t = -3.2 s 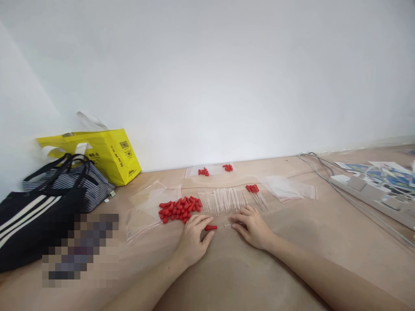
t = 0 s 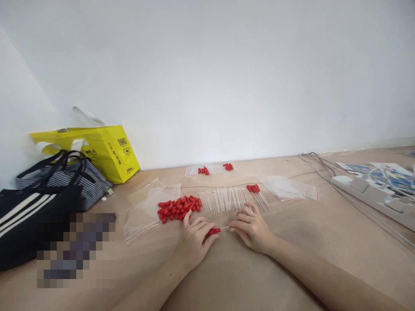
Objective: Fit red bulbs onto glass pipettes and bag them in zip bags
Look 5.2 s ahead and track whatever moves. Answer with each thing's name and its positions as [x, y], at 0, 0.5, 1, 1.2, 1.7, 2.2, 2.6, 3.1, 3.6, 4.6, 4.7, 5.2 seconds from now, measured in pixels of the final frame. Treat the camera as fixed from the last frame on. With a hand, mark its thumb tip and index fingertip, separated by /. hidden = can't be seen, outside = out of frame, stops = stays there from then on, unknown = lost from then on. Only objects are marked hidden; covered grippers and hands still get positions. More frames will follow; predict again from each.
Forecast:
red rubber bulb: [215, 231] [214, 233] [244, 186] [246, 190] stops
clear glass pipette: [226, 228] [225, 230] [250, 193] [250, 198] [250, 196] [252, 198] [253, 199] stops
red rubber bulb: hidden hidden hidden hidden hidden hidden hidden hidden hidden [195, 203] [209, 222] [214, 232]
left hand: [217, 234]/[218, 231] [219, 233]/[218, 236] [210, 229]/[212, 215] [211, 228]/[212, 218] [210, 228]/[211, 223] [193, 208]/[190, 207] [191, 208]/[190, 209] [192, 209]/[190, 210] [192, 206]/[192, 203] [201, 207]/[203, 206] [210, 221]/[212, 221] [216, 235]/[220, 229]
right hand: [234, 228]/[230, 228] [230, 229]/[228, 232] [254, 195]/[253, 201] [253, 195]/[252, 201] [253, 196]/[252, 199] [250, 197]/[252, 201] [248, 195]/[249, 197] [240, 228]/[243, 229] [237, 230]/[240, 231] [237, 229]/[239, 231] [237, 229]/[239, 231] [231, 232]/[227, 228]

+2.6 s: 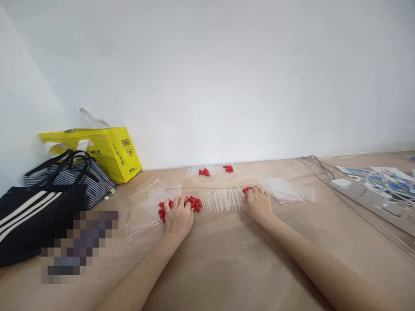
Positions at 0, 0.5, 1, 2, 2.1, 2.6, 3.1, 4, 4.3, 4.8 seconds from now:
red rubber bulb: hidden hidden hidden [195, 203] [208, 222] [213, 232] [215, 228] [215, 232] stops
clear glass pipette: hidden [230, 226] [228, 230] [229, 229] [228, 230] [226, 231] [225, 227] [223, 232] [222, 233] [227, 231]
left hand: [191, 208]/[190, 209] [192, 209]/[190, 210] [192, 206]/[192, 203] [201, 207]/[203, 207] [209, 221]/[212, 221] [215, 235]/[219, 229] [214, 229]/[218, 230] [215, 232]/[219, 237] [217, 234]/[220, 239] [214, 235]/[220, 232]
right hand: [247, 197]/[248, 198] [239, 228]/[241, 229] [236, 230]/[238, 231] [235, 229]/[237, 232] [235, 229]/[237, 232] [230, 233]/[226, 228] [231, 228]/[230, 231] [234, 234]/[223, 234] [230, 235]/[224, 237] [231, 234]/[225, 233]

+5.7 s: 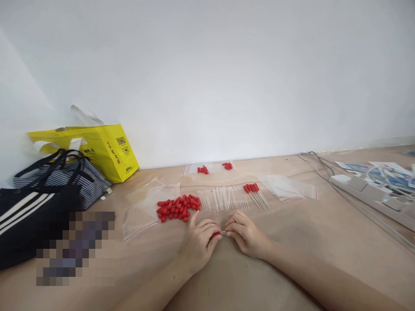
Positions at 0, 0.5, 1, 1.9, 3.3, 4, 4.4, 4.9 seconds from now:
red rubber bulb: [217, 233] [215, 234] [240, 186] [246, 187] stops
clear glass pipette: [224, 232] [224, 232] [248, 195] [250, 195] [254, 200] stops
left hand: [219, 234]/[222, 237] [216, 234]/[219, 237] [207, 226]/[209, 214] [200, 219]/[199, 218] [212, 231]/[214, 228] [212, 226]/[215, 224] stops
right hand: [229, 232]/[225, 235] [227, 232]/[225, 231] [250, 198]/[247, 197] [247, 196]/[249, 200] [231, 231]/[228, 224] [234, 222]/[226, 220] [231, 226]/[225, 227] [229, 226]/[225, 227]

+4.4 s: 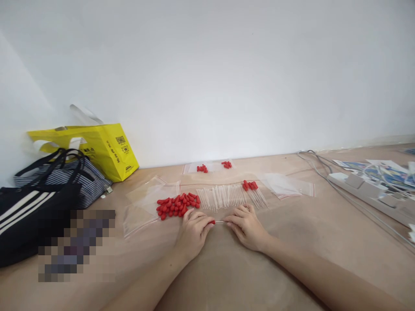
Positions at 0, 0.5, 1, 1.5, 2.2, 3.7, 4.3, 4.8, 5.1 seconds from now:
red rubber bulb: [212, 222] [212, 222] [215, 224] [215, 228] [215, 226] [218, 208] [247, 183] stops
clear glass pipette: [222, 222] [222, 221] [221, 224] [223, 226] [224, 224] [231, 212] [253, 192] stops
left hand: [212, 224]/[216, 223] [213, 222]/[216, 223] [216, 224]/[219, 227] [214, 230]/[219, 224] [215, 225]/[219, 229] [211, 228]/[209, 206] [203, 220]/[204, 213] [189, 210]/[187, 207] [191, 209]/[192, 203]
right hand: [230, 223]/[224, 224] [228, 223]/[223, 224] [226, 224]/[222, 229] [230, 228]/[224, 228] [230, 222]/[227, 225] [234, 211]/[235, 214] [251, 190]/[253, 192] [244, 193]/[246, 198] [245, 194]/[246, 199]

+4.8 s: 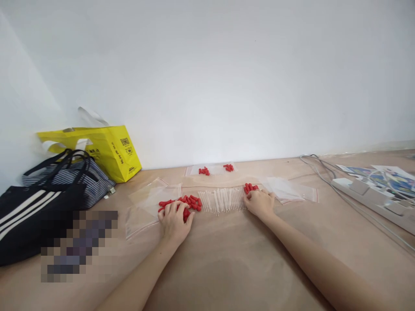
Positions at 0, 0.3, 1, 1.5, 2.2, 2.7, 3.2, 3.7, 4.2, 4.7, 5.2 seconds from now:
red rubber bulb: hidden hidden [212, 228] [212, 226] [213, 223] [211, 222] [215, 229] [216, 229] [217, 231] [216, 230] [234, 190]
clear glass pipette: hidden hidden [229, 227] [226, 226] [228, 222] [222, 224] [223, 230] [223, 229] [225, 230] [225, 228] [243, 199]
left hand: [191, 212]/[189, 209] [193, 211]/[194, 205] [205, 231]/[213, 231] [213, 230]/[215, 224] [209, 225]/[215, 221] [212, 223]/[216, 225] [216, 229]/[218, 232] [219, 230]/[220, 233] [218, 232]/[221, 233] [217, 230]/[220, 233] [211, 226]/[210, 212]
right hand: [246, 197]/[248, 202] [247, 198]/[248, 203] [236, 226]/[234, 227] [233, 229]/[229, 222] [234, 220]/[231, 223] [229, 226]/[223, 226] [233, 227]/[226, 231] [229, 228]/[224, 231] [232, 230]/[226, 232] [230, 229]/[224, 229] [246, 203]/[242, 200]

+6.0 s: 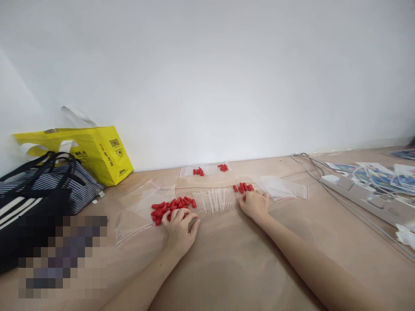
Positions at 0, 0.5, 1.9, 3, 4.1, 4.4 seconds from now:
clear glass pipette: hidden hidden [221, 231] [220, 229] [218, 236] [219, 240]
left hand: [197, 219]/[197, 219] [197, 205]/[193, 205] [209, 236]/[214, 234] [209, 234]/[214, 230] [210, 235]/[214, 238] [213, 240]/[216, 245]
right hand: [243, 197]/[245, 202] [242, 198]/[245, 204] [226, 231]/[223, 233] [228, 227]/[224, 229] [226, 236]/[221, 239] [225, 239]/[221, 242]

